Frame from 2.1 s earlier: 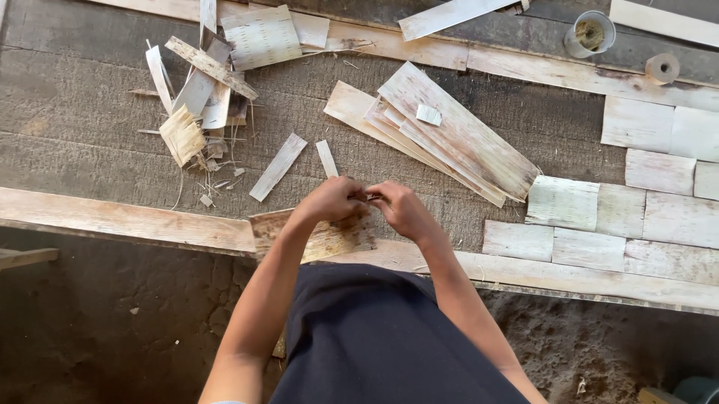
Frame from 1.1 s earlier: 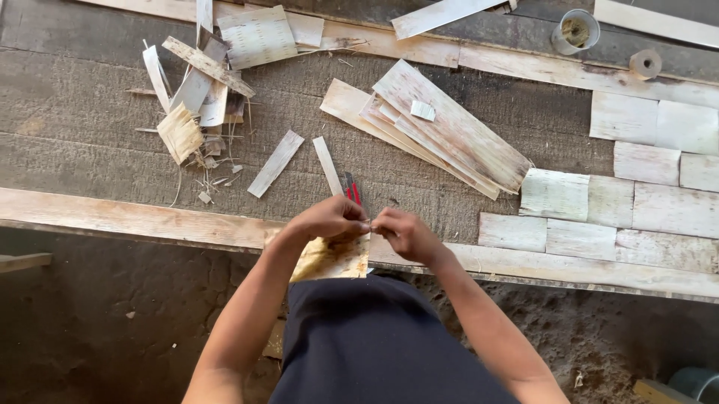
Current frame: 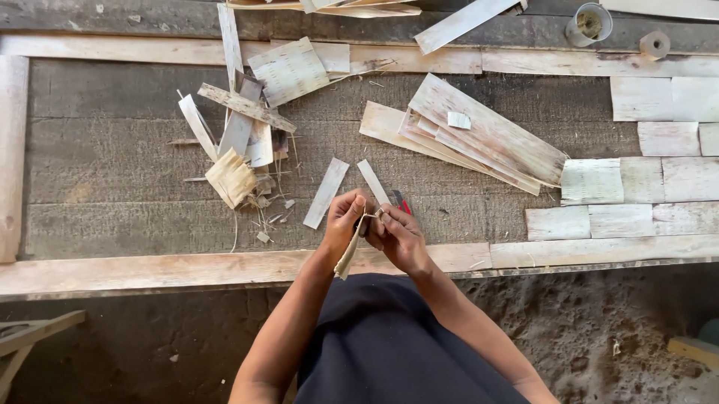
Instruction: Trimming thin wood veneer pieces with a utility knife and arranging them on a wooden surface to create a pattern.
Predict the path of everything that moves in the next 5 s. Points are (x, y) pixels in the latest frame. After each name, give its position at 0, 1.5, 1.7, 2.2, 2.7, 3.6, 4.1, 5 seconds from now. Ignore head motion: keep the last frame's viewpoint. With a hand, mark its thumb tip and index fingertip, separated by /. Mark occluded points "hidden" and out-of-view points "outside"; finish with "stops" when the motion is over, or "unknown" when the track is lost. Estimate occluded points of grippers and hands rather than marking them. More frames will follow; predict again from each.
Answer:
mottled rectangular veneer piece: (349, 247) (299, 228) (290, 223) (278, 222) (262, 224) (252, 224) (306, 205) (304, 206)
red utility knife: (402, 204) (404, 224) (406, 215) (379, 216) (373, 211) (325, 190) (382, 191) (355, 188)
left hand: (363, 193)/(367, 216) (326, 205)/(327, 202) (320, 204)/(322, 200) (322, 217)/(303, 189) (308, 229)/(279, 176) (295, 226)/(266, 182) (346, 209)/(335, 176) (345, 209)/(335, 176)
right hand: (383, 215)/(380, 232) (383, 205)/(395, 200) (400, 230)/(413, 220) (375, 224)/(374, 210) (366, 225)/(373, 210) (312, 198)/(320, 204) (369, 196)/(375, 200) (346, 204)/(355, 201)

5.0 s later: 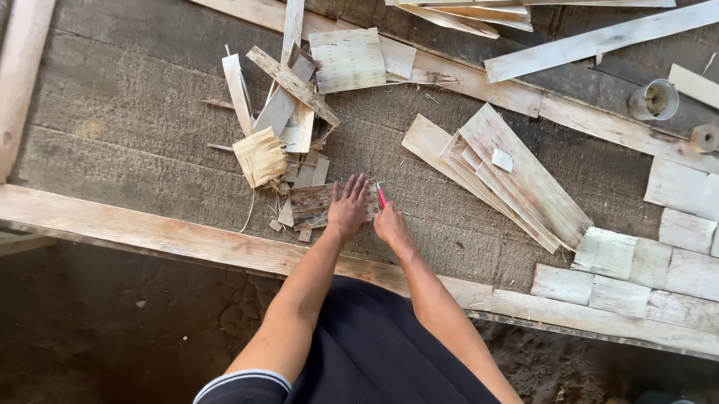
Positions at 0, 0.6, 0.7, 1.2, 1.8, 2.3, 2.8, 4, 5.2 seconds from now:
mottled rectangular veneer piece: (328, 205) (327, 204) (323, 211) (343, 220) (399, 243) (480, 242) (456, 247) (482, 253) (344, 221)
red utility knife: (382, 199) (386, 226) (389, 232) (412, 254) (518, 279) (598, 246) (592, 244) (588, 265) (402, 212)
stack of long veneer sheets: (507, 177) (507, 177) (507, 177) (507, 177) (507, 177) (507, 177) (498, 177) (481, 180) (259, 104)
left hand: (368, 219)/(367, 184) (369, 220)/(366, 183) (366, 226)/(364, 182) (377, 238)/(380, 191) (437, 229)/(434, 209) (483, 202)/(482, 191) (481, 194)/(473, 205) (505, 199)/(483, 203) (390, 166)/(377, 168)
right hand: (374, 218)/(382, 216) (382, 240)/(387, 240) (383, 246)/(387, 249) (405, 264)/(403, 267) (509, 276)/(504, 271) (587, 242)/(586, 248) (575, 242)/(581, 247) (568, 257)/(576, 257) (377, 221)/(383, 209)

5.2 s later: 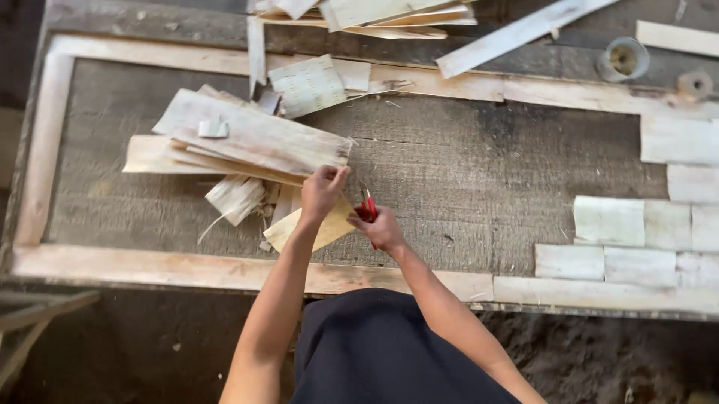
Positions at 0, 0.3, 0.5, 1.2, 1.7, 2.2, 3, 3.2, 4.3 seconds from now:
mottled rectangular veneer piece: (315, 227) (384, 208) (410, 213) (477, 259) (491, 261) (502, 263) (505, 262) (505, 262) (511, 250)
red utility knife: (368, 210) (449, 224) (472, 237) (532, 273) (534, 263) (559, 266) (564, 269) (563, 268) (576, 261)
left hand: (351, 169)/(342, 174) (334, 178)/(323, 170) (364, 207)/(361, 194) (449, 259)/(436, 239) (474, 265)/(455, 249) (477, 263)/(459, 247) (474, 265)/(462, 248) (473, 266)/(461, 248) (478, 248)/(463, 242)
right hand: (345, 221)/(351, 210) (428, 218)/(434, 216) (452, 229)/(456, 229) (515, 274)/(521, 264) (526, 266)/(528, 257) (551, 271)/(544, 265) (555, 273)/(548, 267) (554, 272)/(548, 267) (558, 257)/(561, 257)

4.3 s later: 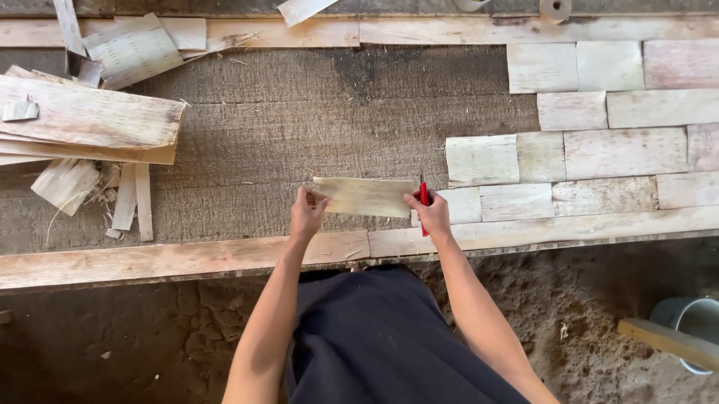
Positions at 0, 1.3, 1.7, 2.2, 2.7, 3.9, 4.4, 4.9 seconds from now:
mottled rectangular veneer piece: (363, 196) (185, 198) (157, 190) (131, 192) (135, 196) (142, 155) (175, 115) (158, 116)
red utility knife: (425, 198) (243, 177) (215, 172) (217, 166) (217, 165) (216, 176) (231, 159) (232, 153)
left hand: (330, 200)/(316, 195) (184, 182)/(179, 153) (159, 175)/(153, 149) (134, 176)/(135, 151) (134, 177)/(143, 150) (152, 167)/(136, 158) (122, 141)/(147, 133) (159, 168)/(149, 138)
right hand: (406, 196)/(412, 197) (240, 171)/(237, 197) (205, 168)/(228, 191) (211, 164)/(228, 187) (207, 154)/(225, 179) (202, 151)/(200, 186) (197, 146)/(205, 149) (201, 155)/(214, 157)

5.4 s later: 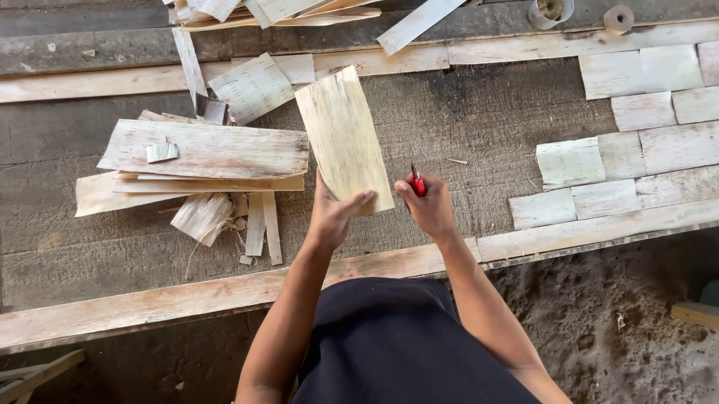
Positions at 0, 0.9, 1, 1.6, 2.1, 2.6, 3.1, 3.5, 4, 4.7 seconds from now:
mottled rectangular veneer piece: (344, 143) (354, 146) (358, 148) (381, 163) (369, 152) (374, 155) (384, 165) (364, 166) (362, 170) (364, 173)
red utility knife: (417, 184) (405, 194) (406, 191) (430, 176) (414, 184) (416, 182) (402, 175) (382, 199) (383, 204) (390, 204)
left hand: (376, 191)/(344, 161) (372, 184)/(352, 169) (377, 187)/(356, 170) (396, 205)/(376, 178) (382, 188)/(364, 166) (393, 202)/(345, 149) (361, 210)/(380, 178) (351, 202)/(361, 183) (362, 202)/(363, 194) (366, 200)/(367, 198)
right hand: (397, 182)/(404, 199) (396, 195)/(409, 212) (397, 189)/(410, 209) (415, 168)/(420, 191) (404, 185)/(414, 206) (397, 176)/(409, 200) (390, 173)/(389, 201) (377, 195)/(393, 218) (373, 199)/(393, 221) (378, 197)/(398, 222)

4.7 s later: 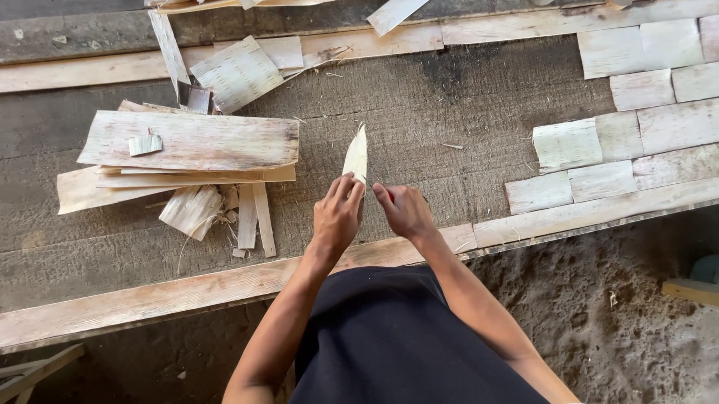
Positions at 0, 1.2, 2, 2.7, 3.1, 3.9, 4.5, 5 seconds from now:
mottled rectangular veneer piece: (356, 163) (363, 178) (361, 180) (359, 180) (366, 184) (370, 185) (362, 184) (371, 190)
red utility knife: (384, 194) (388, 177) (388, 180) (384, 190) (393, 182) (397, 178) (387, 180) (399, 171)
left hand: (359, 191)/(360, 189) (367, 204)/(369, 205) (364, 203)/(365, 205) (365, 203)/(365, 204) (371, 210)/(373, 212) (369, 210)/(376, 214) (364, 209)/(369, 211) (372, 217)/(377, 222)
right hand: (371, 187)/(393, 212) (381, 174)/(400, 199) (378, 174)/(394, 201) (374, 187)/(396, 213) (384, 175)/(403, 201) (386, 172)/(404, 198) (378, 175)/(395, 202) (389, 164)/(403, 190)

